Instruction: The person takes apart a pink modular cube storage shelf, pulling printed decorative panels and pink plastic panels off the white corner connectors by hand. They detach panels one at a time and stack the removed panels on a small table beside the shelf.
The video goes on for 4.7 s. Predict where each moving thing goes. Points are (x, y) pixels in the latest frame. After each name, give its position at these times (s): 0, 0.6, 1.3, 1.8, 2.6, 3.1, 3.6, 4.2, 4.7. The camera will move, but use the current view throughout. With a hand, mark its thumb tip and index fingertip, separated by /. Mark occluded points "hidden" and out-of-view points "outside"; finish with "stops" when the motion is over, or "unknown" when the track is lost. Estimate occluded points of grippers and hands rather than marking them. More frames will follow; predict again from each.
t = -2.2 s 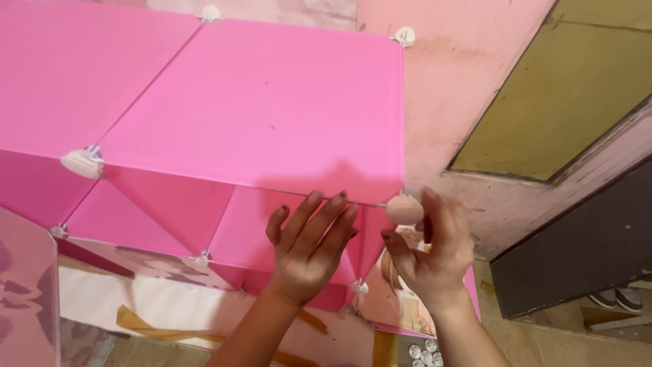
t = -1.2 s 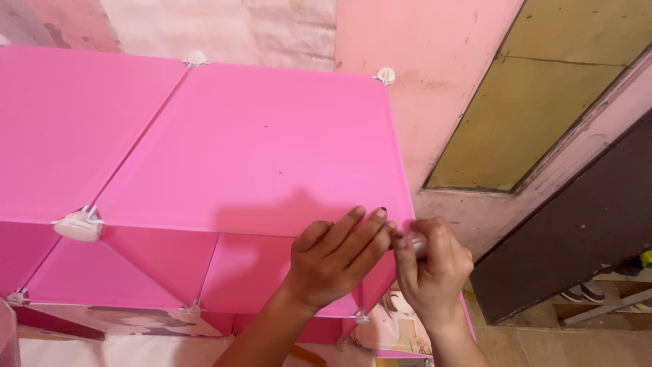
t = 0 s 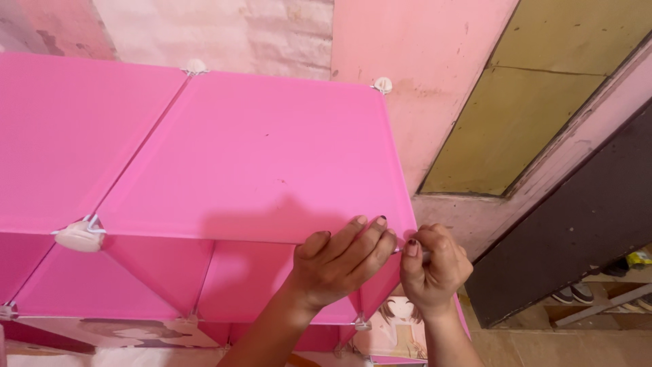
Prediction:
left hand: (379, 238)/(385, 233) (382, 240)/(386, 234) (377, 239)/(384, 233) (378, 241)/(385, 233) (380, 241)/(388, 232) (382, 240)/(389, 231) (387, 254)/(392, 239) (381, 270)/(386, 239) (402, 269)/(403, 235)
right hand: (410, 236)/(414, 237) (400, 238)/(415, 235) (409, 239)/(416, 239) (412, 243)/(418, 239) (412, 241)/(418, 236) (409, 245)/(417, 234) (406, 260)/(415, 247) (428, 266)/(434, 252) (405, 261)/(419, 245)

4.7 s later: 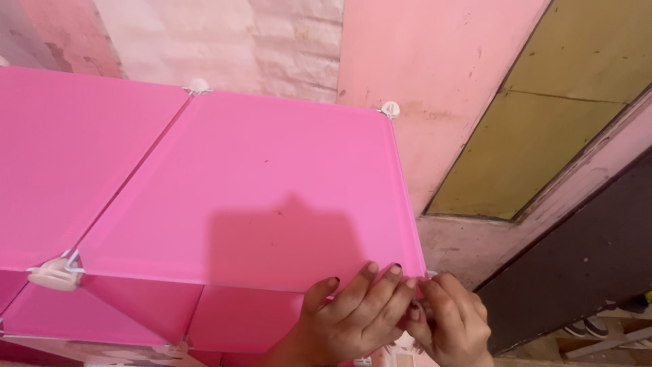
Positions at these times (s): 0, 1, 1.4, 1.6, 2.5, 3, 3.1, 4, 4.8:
left hand: (409, 313)/(411, 275) (389, 320)/(401, 314) (358, 362)/(355, 331) (358, 354)/(354, 336) (360, 349)/(360, 346) (359, 353)/(359, 339) (360, 352)/(360, 339) (362, 351)/(358, 341) (348, 354)/(361, 337)
right hand: (411, 297)/(426, 280) (414, 319)/(418, 299) (367, 333)/(372, 325) (359, 335)/(366, 333) (363, 328)/(366, 321) (362, 323)/(368, 325) (364, 324)/(369, 323) (357, 341)/(366, 331) (374, 356)/(366, 335)

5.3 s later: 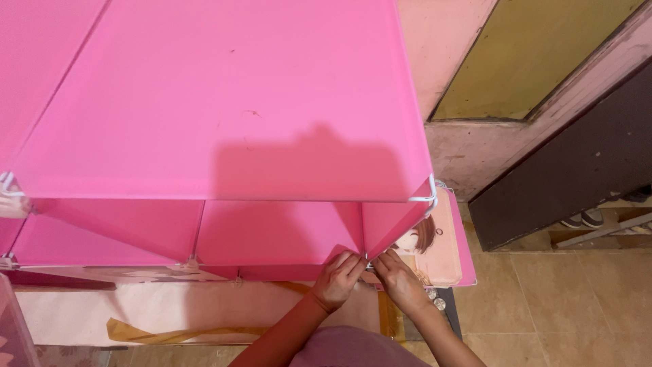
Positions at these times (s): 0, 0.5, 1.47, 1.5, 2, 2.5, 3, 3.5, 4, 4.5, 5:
left hand: (356, 271)/(366, 257) (362, 270)/(365, 260) (372, 263)/(366, 258) (371, 263)/(366, 257) (373, 261)/(369, 252) (374, 266)/(365, 262) (409, 243)/(407, 246) (486, 186)/(466, 164) (403, 47)/(388, 38) (372, 47)/(374, 23) (377, 40)/(375, 27)
right hand: (385, 275)/(372, 254) (370, 270)/(370, 264) (374, 276)/(373, 263) (375, 276)/(374, 263) (373, 276)/(371, 259) (377, 278)/(377, 254) (409, 196)/(408, 180) (416, 63)/(407, 60) (409, 11)/(399, 8) (388, 3)/(391, 29) (393, 7)/(392, 33)

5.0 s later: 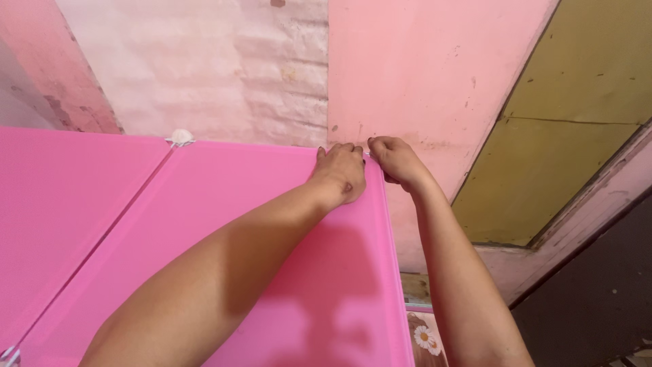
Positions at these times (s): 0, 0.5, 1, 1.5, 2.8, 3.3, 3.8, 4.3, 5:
pink plastic panel: (219, 236) (221, 235) (224, 233) (225, 232) (221, 263) (200, 239) (256, 267) (296, 318) (296, 318)
left hand: (357, 168)/(356, 154) (371, 165)/(376, 155) (371, 163)/(363, 148) (353, 158)/(360, 139) (364, 215)/(369, 201) (359, 196)/(353, 198) (354, 204)/(354, 203) (343, 209)/(351, 203) (358, 154)/(365, 159)

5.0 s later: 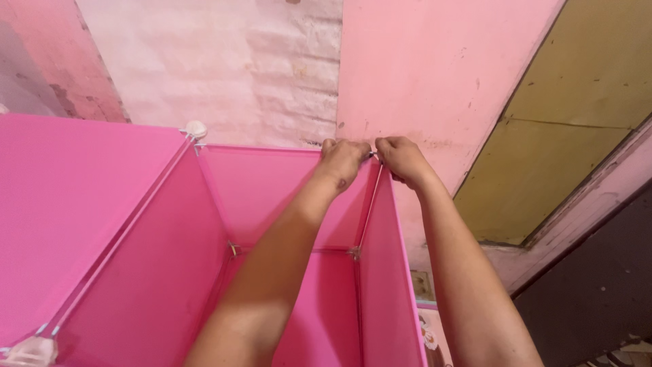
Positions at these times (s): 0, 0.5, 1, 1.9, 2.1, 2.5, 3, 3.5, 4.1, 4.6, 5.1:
pink plastic panel: (387, 273) (387, 273) (414, 278) (388, 273) (388, 273) (388, 273) (389, 275) (396, 277) stops
left hand: (358, 156)/(364, 160) (358, 153)/(365, 156) (355, 148)/(361, 153) (345, 161)/(363, 148) (343, 153)/(345, 140) (339, 153)/(342, 153) (339, 150)/(338, 149) (337, 158)/(343, 149) (343, 151)/(338, 148) (342, 148)/(339, 150) (349, 149)/(341, 151)
right hand: (377, 138)/(377, 157) (382, 135)/(380, 154) (411, 139)/(408, 158) (401, 130)/(395, 132) (405, 158)/(403, 151) (396, 174)/(394, 170) (386, 190)/(390, 186) (393, 184)/(397, 177) (399, 184)/(403, 177) (393, 184)/(396, 178) (393, 185)/(398, 182)

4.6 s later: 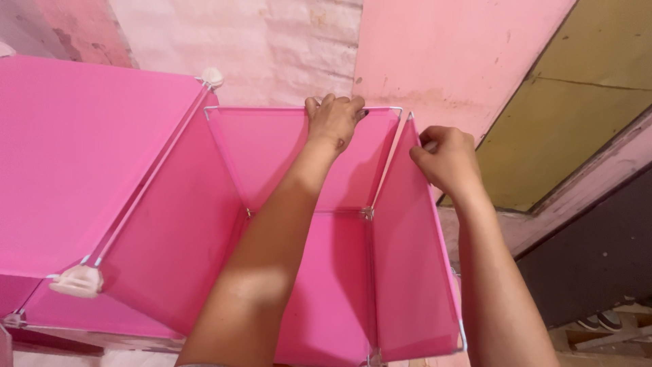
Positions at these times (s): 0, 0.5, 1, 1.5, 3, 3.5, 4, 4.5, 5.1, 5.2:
white round corner connector: (429, 147) (428, 146) (428, 150) hidden (428, 143) (448, 142) (449, 144) (461, 144) (520, 185) (520, 190)
pink plastic panel: (301, 160) (302, 161) (304, 162) (309, 132) (298, 293) (303, 313) stops
pink plastic panel: (413, 243) (413, 242) (412, 242) (412, 246) (410, 244) (419, 246) (419, 249) (426, 250) (461, 279) (461, 283)
left hand: (362, 112)/(358, 114) (370, 113)/(362, 115) (376, 113)/(373, 121) (395, 77)/(398, 81) outside/(366, 304) outside/(371, 288) outside/(373, 340) (384, 359)/(375, 343) (380, 356)/(373, 346) (381, 357)/(370, 345)
right hand: (416, 148)/(419, 143) (416, 150)/(419, 148) (415, 154)/(421, 152) (413, 153)/(419, 151) (417, 149)/(418, 148) (436, 148)/(436, 146) (435, 144)/(438, 141) (449, 149)/(453, 146) (504, 186)/(504, 182) (504, 191)/(508, 191)

